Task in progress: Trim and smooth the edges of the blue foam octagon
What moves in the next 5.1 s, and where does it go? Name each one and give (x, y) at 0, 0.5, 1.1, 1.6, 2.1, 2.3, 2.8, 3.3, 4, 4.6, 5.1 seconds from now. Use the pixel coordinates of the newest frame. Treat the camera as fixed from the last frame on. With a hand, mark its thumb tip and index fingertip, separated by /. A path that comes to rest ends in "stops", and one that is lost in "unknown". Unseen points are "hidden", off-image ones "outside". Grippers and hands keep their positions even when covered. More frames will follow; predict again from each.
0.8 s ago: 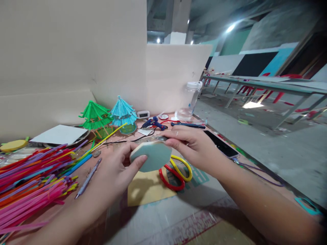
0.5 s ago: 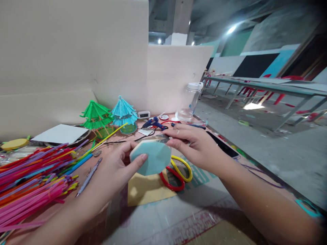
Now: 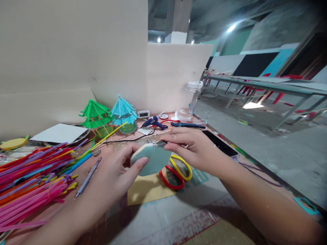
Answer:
light blue foam octagon: (151, 159) (150, 154) (151, 156) (156, 165) (155, 169) (154, 168) (153, 167) (147, 161) (151, 165) (140, 173) (141, 177)
small craft knife: (161, 143) (172, 135) hidden hidden hidden hidden hidden hidden hidden (163, 151) (163, 151)
yellow paper sheet: (149, 186) (149, 186) (149, 186) (145, 182) (145, 181) (145, 181) (143, 181) (140, 183) (139, 183) (127, 198) (127, 198)
left hand: (147, 158)/(145, 157) (147, 150)/(141, 148) (144, 163)/(137, 163) (137, 186)/(139, 184) (136, 192)/(142, 188) (136, 193)/(143, 189) (137, 193)/(141, 189) (137, 191)/(140, 188) (138, 193)/(140, 191) (124, 177)/(128, 180) (123, 176)/(128, 178)
right hand: (164, 145)/(155, 141) (171, 136)/(169, 131) (166, 142)/(148, 164) (152, 159)/(148, 148) (151, 167)/(148, 163) (148, 163)/(144, 161) (148, 162)/(143, 155) (145, 159)/(141, 150) (146, 156)/(142, 152) (143, 181)/(144, 169) (139, 188)/(144, 178)

